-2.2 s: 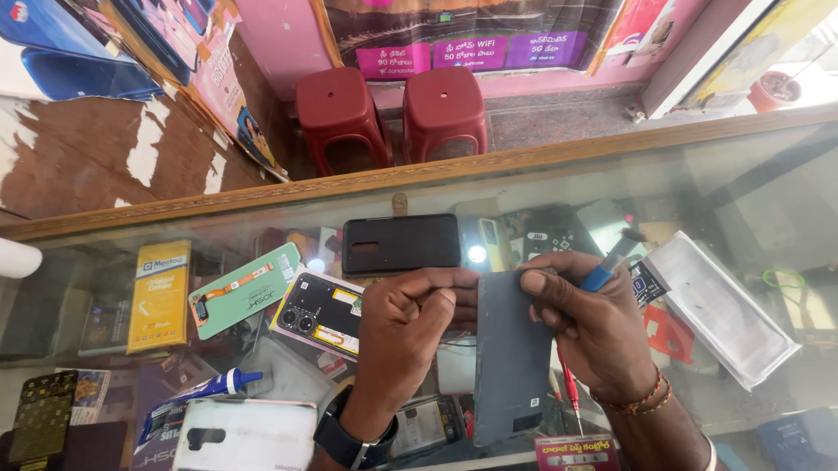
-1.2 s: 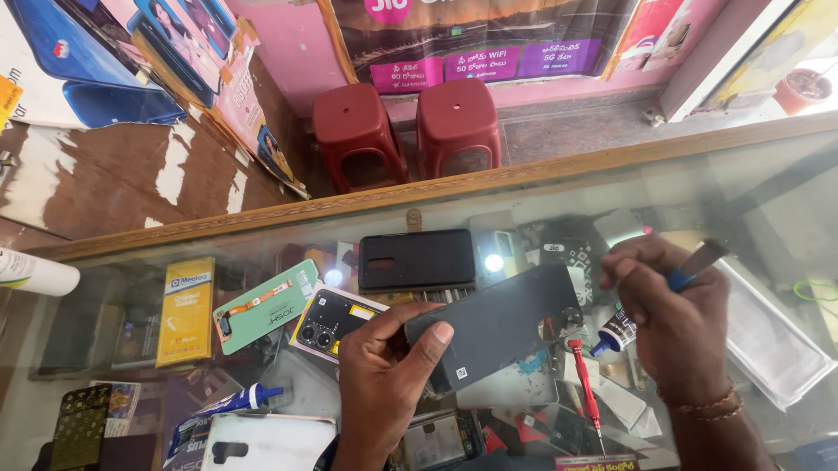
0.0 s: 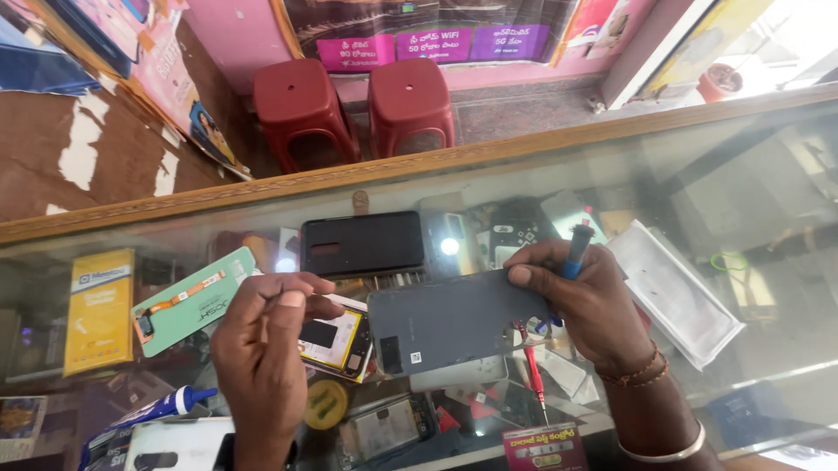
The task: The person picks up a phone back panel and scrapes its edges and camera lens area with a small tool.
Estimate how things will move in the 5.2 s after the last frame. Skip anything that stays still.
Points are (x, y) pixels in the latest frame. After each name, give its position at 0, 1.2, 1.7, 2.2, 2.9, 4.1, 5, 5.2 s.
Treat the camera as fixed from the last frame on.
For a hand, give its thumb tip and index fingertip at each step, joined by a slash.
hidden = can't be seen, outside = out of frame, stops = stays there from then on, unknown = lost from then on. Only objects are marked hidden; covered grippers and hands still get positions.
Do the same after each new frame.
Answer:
dark grey phone back panel: (458, 321) (457, 325) (452, 316) (455, 298) (448, 297) (362, 324) stops
small blue-handled brush: (571, 268) (532, 287) (575, 285) (523, 292) (523, 296) (524, 302) (502, 274) (502, 274)
left hand: (295, 290)/(314, 291) (452, 330)/(462, 281) (455, 322)/(449, 276) (466, 309)/(450, 293) (457, 305)/(438, 291) (308, 287)/(363, 275) (302, 283)/(397, 273) (299, 281)/(395, 273)
right hand: (519, 273)/(515, 267) (499, 259)/(508, 269) (520, 293)/(505, 288) (494, 297)/(493, 292) (491, 307)/(487, 293) (518, 309)/(520, 278) (486, 342)/(494, 335) (492, 345)/(497, 335)

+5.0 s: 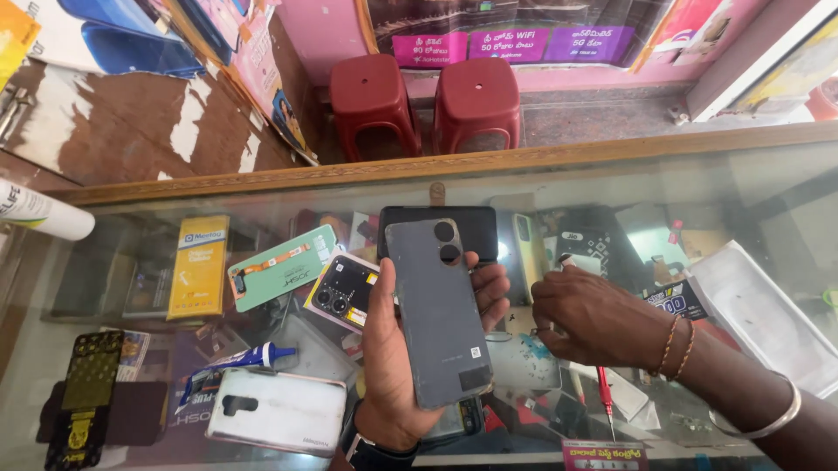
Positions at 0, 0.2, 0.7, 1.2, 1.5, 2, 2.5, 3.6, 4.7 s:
dark grey phone back panel: (437, 311) (434, 311) (437, 322) (460, 338) (478, 326) (484, 281) (476, 287) (479, 295) (483, 299)
small metal razor blade: hidden hidden (546, 326) (527, 311) (524, 303) (517, 257) (510, 272) (518, 280) (522, 285)
left hand: (380, 262)/(470, 260) (377, 260)/(468, 260) (377, 270)/(477, 268) (400, 280)/(502, 280) (413, 268)/(516, 262) (475, 249)/(502, 228) (470, 250)/(506, 237) (477, 256)/(512, 249) (480, 257)/(513, 249)
right hand: (543, 340)/(552, 333) (550, 343)/(555, 333) (560, 336)/(559, 329) (540, 320)/(535, 310) (543, 310)/(534, 295) (537, 260)/(528, 246) (528, 277)/(519, 266) (531, 287)/(524, 278) (534, 293)/(527, 283)

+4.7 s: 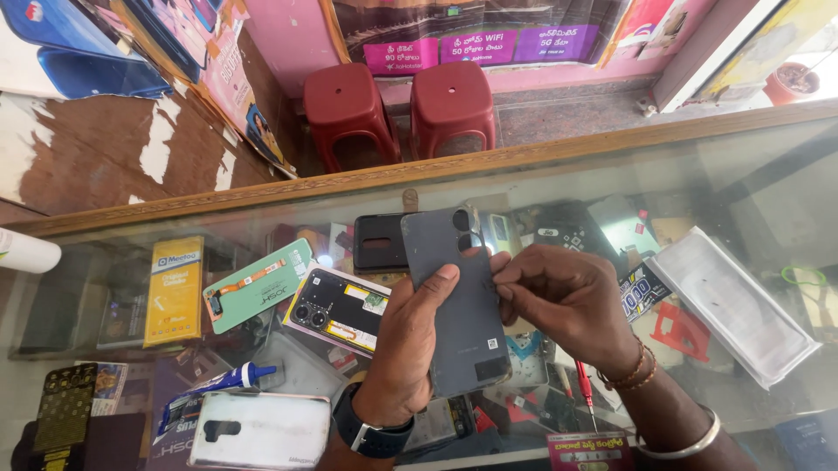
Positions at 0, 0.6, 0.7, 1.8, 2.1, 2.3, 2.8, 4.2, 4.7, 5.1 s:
dark grey phone back panel: (456, 301) (452, 298) (452, 297) (449, 297) (443, 292) (430, 280) (405, 271) (410, 266) (409, 260) (398, 262)
small metal razor blade: (495, 285) (492, 281) (491, 283) (491, 297) (486, 306) (494, 317) (490, 319) (483, 311) (483, 301) (482, 294)
left hand: (449, 260)/(483, 249) (446, 259)/(478, 248) (446, 259)/(477, 248) (444, 260)/(476, 250) (438, 256)/(468, 242) (423, 247)/(448, 227) (392, 237)/(417, 213) (392, 234)/(413, 205) (392, 228)/(412, 195) (379, 236)/(399, 195)
right hand: (506, 292)/(500, 283) (505, 289)/(498, 283) (504, 292)/(497, 283) (506, 297)/(498, 289) (500, 306)/(493, 302) (511, 327)/(503, 323) (506, 334)/(499, 327) (500, 320)/(492, 315) (504, 310)/(496, 303) (502, 303)/(494, 295)

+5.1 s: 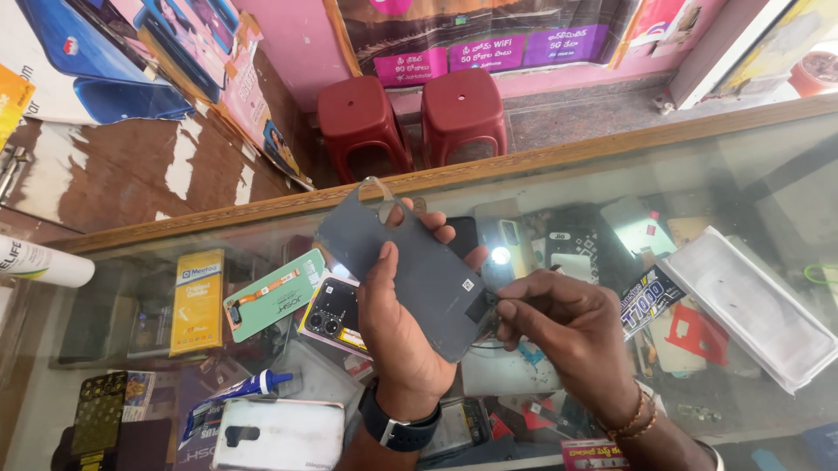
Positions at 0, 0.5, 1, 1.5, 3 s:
dark grey phone back panel: (407, 270) (389, 274) (384, 272) (390, 281) (425, 292)
small metal razor blade: (492, 300) (480, 321) (475, 314) (477, 340) hidden
left hand: (387, 246)/(407, 205) (363, 259)/(379, 208) (342, 267)/(371, 210) (319, 282)/(377, 213) (399, 260)/(433, 243)
right hand: (513, 308)/(505, 300) (492, 328)/(488, 317) (482, 328)/(482, 318) (489, 348)/(486, 337) (533, 383)/(527, 373)

